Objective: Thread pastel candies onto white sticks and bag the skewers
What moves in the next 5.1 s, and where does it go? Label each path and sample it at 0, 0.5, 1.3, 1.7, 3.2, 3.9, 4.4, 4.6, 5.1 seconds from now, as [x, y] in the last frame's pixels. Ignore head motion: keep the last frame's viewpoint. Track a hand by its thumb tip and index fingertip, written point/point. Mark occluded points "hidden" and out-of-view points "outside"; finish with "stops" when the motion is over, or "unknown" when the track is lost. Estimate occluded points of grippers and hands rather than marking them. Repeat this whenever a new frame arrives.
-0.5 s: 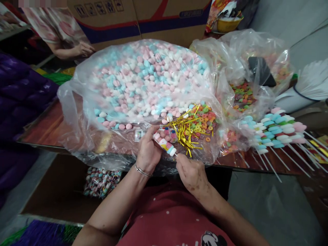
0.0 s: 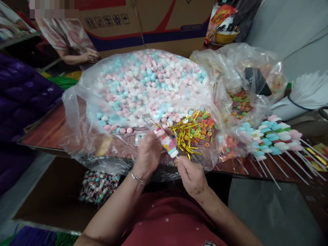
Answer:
pastel marshmallow skewer: [168, 144] [164, 147] [156, 147] [158, 144] [164, 136] [175, 140] [176, 146] [177, 149] [180, 156]
clear printed candy sleeve: [161, 134] [158, 138] [149, 140] [154, 139] [162, 133] [172, 137] [174, 144] [175, 148] [177, 156]
left hand: [157, 130]/[163, 130] [169, 134]/[168, 134] [141, 120]/[144, 125] [157, 128]/[158, 133] [175, 140]/[181, 143] [189, 173]/[190, 178] [181, 177]/[185, 176] [179, 179]/[175, 181] [173, 159]/[176, 164]
right hand: [179, 162]/[175, 167] [171, 161]/[169, 170] [176, 168]/[173, 171] [171, 164]/[168, 170] [175, 160]/[169, 164] [182, 152]/[180, 159] [182, 175]/[180, 179] [186, 178]/[188, 186] [194, 131]/[190, 137]

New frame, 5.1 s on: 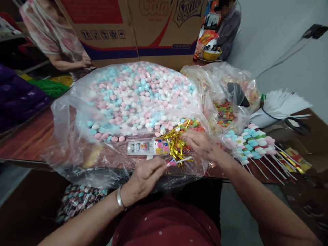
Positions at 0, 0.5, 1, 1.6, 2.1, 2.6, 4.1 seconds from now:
pastel marshmallow skewer: [172, 163] [158, 164] [166, 164] [159, 179] [159, 184] [174, 146] hidden
clear printed candy sleeve: [170, 164] [156, 167] [165, 168] [155, 180] [155, 184] [149, 162] hidden
gold twist tie: hidden [183, 122] [165, 146] hidden hidden hidden hidden
left hand: [166, 167]/[169, 172] [164, 151]/[161, 155] [172, 151]/[170, 152] [178, 184]/[174, 180] [179, 188]/[176, 186] [176, 153]/[178, 154] [67, 167]/[64, 161]
right hand: [185, 139]/[181, 144] [191, 125]/[190, 128] [175, 150]/[176, 158] [175, 176]/[172, 177] [176, 182]/[172, 182] [182, 146]/[179, 150] [158, 144]/[159, 144]

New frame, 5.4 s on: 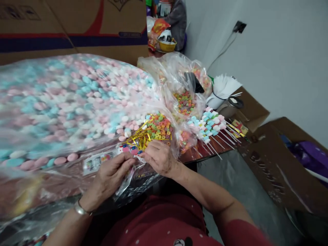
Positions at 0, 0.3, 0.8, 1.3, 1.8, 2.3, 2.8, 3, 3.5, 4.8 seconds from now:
clear printed candy sleeve: [131, 163] [142, 167] [139, 168] [120, 171] [119, 172] [120, 176] [120, 176] [120, 174] [122, 177] [125, 175]
pink, white and green marshmallow skewer: hidden hidden hidden [163, 145] [160, 148] [159, 152] [159, 152] [156, 156] [151, 164] [145, 166]
left hand: [133, 161]/[133, 167] [139, 164]/[140, 167] [135, 166]/[138, 164] [125, 165]/[128, 168] [125, 166]/[127, 171] [126, 169]/[125, 174] [125, 169]/[126, 173] [127, 167]/[125, 173] [130, 170]/[127, 176] [132, 170]/[129, 175]
right hand: [140, 154]/[147, 160] [171, 145]/[171, 146] [232, 121]/[231, 126] [187, 143]/[181, 142] [184, 145]/[178, 143] [182, 145]/[176, 144] [181, 147]/[176, 147] [180, 151]/[176, 153] [172, 152]/[170, 156] [167, 151]/[169, 156]

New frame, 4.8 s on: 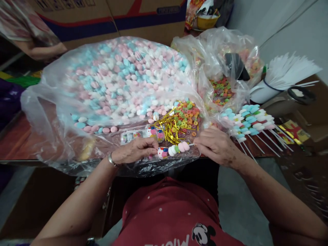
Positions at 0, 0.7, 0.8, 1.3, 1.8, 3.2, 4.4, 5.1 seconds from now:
clear printed candy sleeve: [155, 154] [160, 173] [159, 179] [162, 180] [160, 185] [161, 181] [158, 160] [152, 184]
pink, white and green marshmallow skewer: [172, 151] [174, 159] [174, 162] [172, 169] [171, 174] [166, 173] [160, 156] [155, 180]
left hand: [159, 152]/[156, 155] [173, 172]/[170, 169] [174, 178]/[167, 176] [177, 182]/[174, 175] [172, 195]/[168, 185] [176, 181]/[174, 168] unknown
right hand: [196, 142]/[196, 147] [197, 146]/[198, 150] [197, 147]/[196, 150] [189, 154]/[194, 160] [187, 155]/[191, 158] [178, 159]/[186, 164] [158, 158]/[160, 144] [167, 167]/[163, 168]

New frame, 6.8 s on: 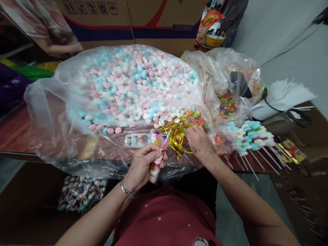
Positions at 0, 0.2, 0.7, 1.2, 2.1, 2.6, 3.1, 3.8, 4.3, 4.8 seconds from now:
clear printed candy sleeve: [156, 165] [161, 165] [166, 169] [159, 177] [155, 189] [67, 150] hidden hidden hidden hidden
pink, white and green marshmallow skewer: [157, 162] [162, 162] [167, 164] [161, 175] [156, 182] [67, 153] hidden hidden hidden hidden
gold twist tie: hidden [185, 138] [165, 146] hidden hidden hidden hidden hidden hidden hidden
clear printed candy sleeve: [144, 139] [144, 139] [144, 139] [144, 139] [144, 139] [144, 139] [142, 139] [164, 144] [171, 161] [174, 163]
left hand: [164, 152]/[160, 156] [169, 151]/[165, 153] [172, 151]/[168, 150] [176, 169]/[174, 167] [130, 150]/[157, 164] [82, 161]/[82, 171] [82, 149]/[81, 142] [164, 150]/[161, 152] [171, 157]/[170, 160] [175, 162]/[175, 164]
right hand: [189, 133]/[187, 136] [187, 133]/[184, 136] [175, 149]/[174, 156] [181, 164]/[174, 167] [170, 152]/[168, 159] [150, 148]/[149, 151] [153, 135]/[153, 137] [171, 144]/[170, 144] [181, 153]/[186, 161] [250, 162]/[246, 164]

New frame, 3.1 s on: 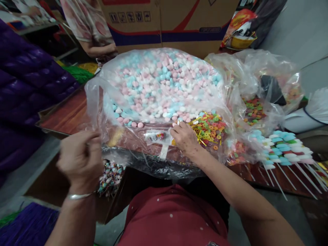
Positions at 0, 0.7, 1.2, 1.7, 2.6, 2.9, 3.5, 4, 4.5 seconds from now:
clear printed candy sleeve: [161, 137] [183, 143] [189, 161] [192, 163] [179, 160] [179, 160] [186, 173] [199, 174] [185, 168]
blue, pink and white marshmallow skewer: hidden hidden hidden hidden [218, 158] [214, 156] [219, 157] [200, 154] [193, 148]
left hand: [116, 137]/[116, 131] [183, 149]/[180, 151] [190, 157]/[188, 160] [194, 162]/[193, 165] [182, 156]/[179, 160] [183, 157]/[179, 160] [190, 169]/[187, 173] [203, 173]/[201, 175] [188, 166]/[187, 168]
right hand: [172, 133]/[171, 136] [191, 144]/[189, 144] [202, 154]/[205, 163] [278, 179]/[272, 180] [246, 167]/[238, 163] [241, 166]/[233, 162] [235, 168]/[230, 169] [212, 175]/[204, 178] [265, 165]/[258, 158]

